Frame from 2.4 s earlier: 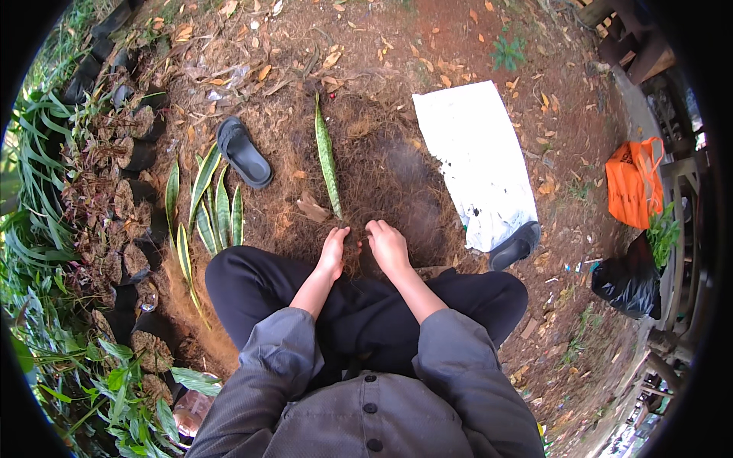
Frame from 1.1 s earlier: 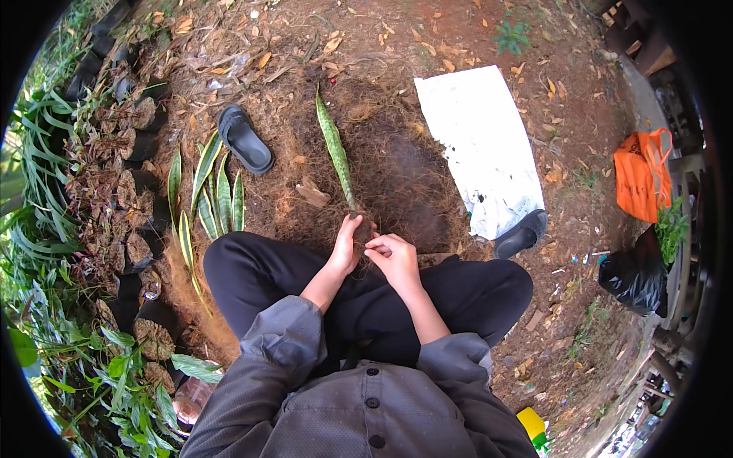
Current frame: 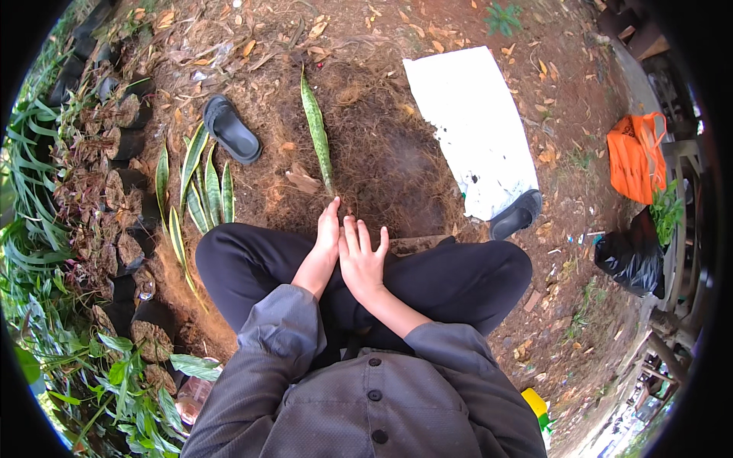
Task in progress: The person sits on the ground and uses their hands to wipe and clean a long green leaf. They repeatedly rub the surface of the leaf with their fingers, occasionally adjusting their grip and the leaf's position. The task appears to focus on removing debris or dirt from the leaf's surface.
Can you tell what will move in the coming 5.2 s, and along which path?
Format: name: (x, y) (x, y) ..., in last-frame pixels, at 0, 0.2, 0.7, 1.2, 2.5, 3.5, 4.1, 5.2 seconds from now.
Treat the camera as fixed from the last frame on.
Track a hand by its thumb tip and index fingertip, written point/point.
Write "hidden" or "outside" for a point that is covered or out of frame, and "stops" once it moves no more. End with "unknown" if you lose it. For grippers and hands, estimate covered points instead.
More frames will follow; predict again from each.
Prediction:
left hand: (336, 198)/(345, 205) (334, 197)/(345, 204) (335, 197)/(345, 204) (340, 197)/(347, 204) (362, 205)/(352, 198) (339, 198)/(356, 201) (337, 196)/(352, 195) (346, 194)/(355, 197)
right hand: (344, 247)/(346, 230) (343, 252)/(346, 229) (342, 254)/(344, 231) (347, 258)/(345, 232) (397, 192)/(396, 184) (371, 203)/(365, 191) (381, 207)/(377, 194) (355, 200)/(355, 197)

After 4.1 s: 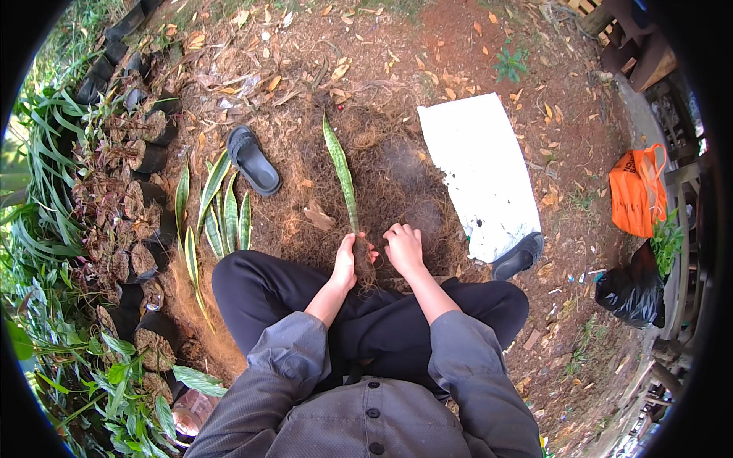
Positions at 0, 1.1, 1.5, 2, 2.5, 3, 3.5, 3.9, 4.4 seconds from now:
long green snake plant leaf with fiber-wrapped base: (347, 190) (346, 188) (338, 184) (338, 188) (335, 183) (333, 187) (328, 187) (332, 187) (340, 189)
left hand: (350, 234)/(364, 234) (358, 233)/(366, 237) (348, 231)/(358, 229) (342, 231)/(357, 225) (341, 229)/(353, 217) (341, 230)/(351, 221) (343, 229)/(348, 221) (345, 232)/(355, 223) (349, 230)/(360, 222)
right hand: (390, 247)/(387, 235) (366, 239)/(366, 236) (377, 251)/(360, 237) (369, 248)/(356, 240) (368, 245)/(355, 233) (363, 246)/(349, 237) (429, 210)/(441, 195) (428, 200)/(432, 191) (399, 215)/(402, 205)

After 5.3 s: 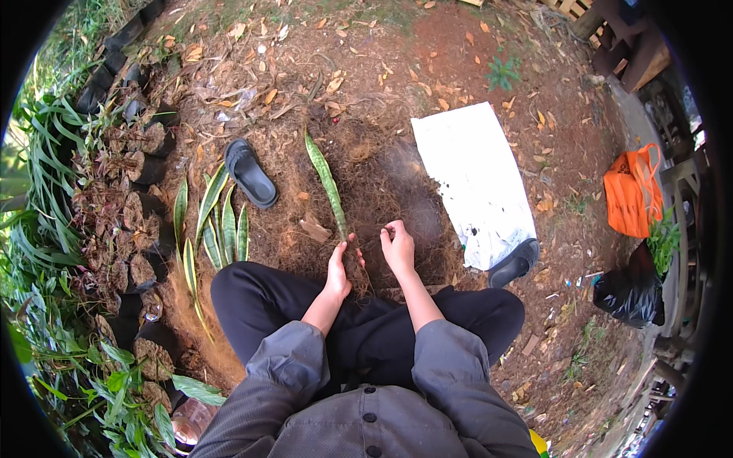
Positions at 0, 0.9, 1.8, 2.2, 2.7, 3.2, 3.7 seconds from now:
long green snake plant leaf with fiber-wrapped base: (334, 200) (333, 200) (326, 190) (341, 183) (337, 188) (330, 192) (333, 193)
right hand: (384, 230)/(389, 227) (354, 247)/(353, 241) (361, 247)/(356, 236) (373, 262)/(360, 245) (366, 263)/(355, 249) (369, 264)/(361, 245) (376, 261)/(360, 250)

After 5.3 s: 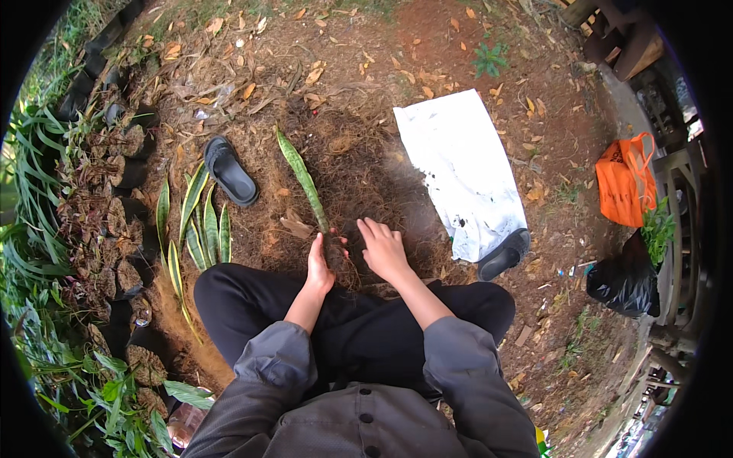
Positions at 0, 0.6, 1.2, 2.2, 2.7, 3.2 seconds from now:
left hand: (319, 234)/(336, 231) (324, 238)/(341, 238) (314, 237)/(327, 235) (334, 239)/(336, 230) stops
right hand: (371, 247)/(366, 223) (354, 247)/(350, 233) (363, 240)/(361, 228) (375, 238)/(385, 228) (368, 237)/(378, 229) (374, 234)/(380, 225)

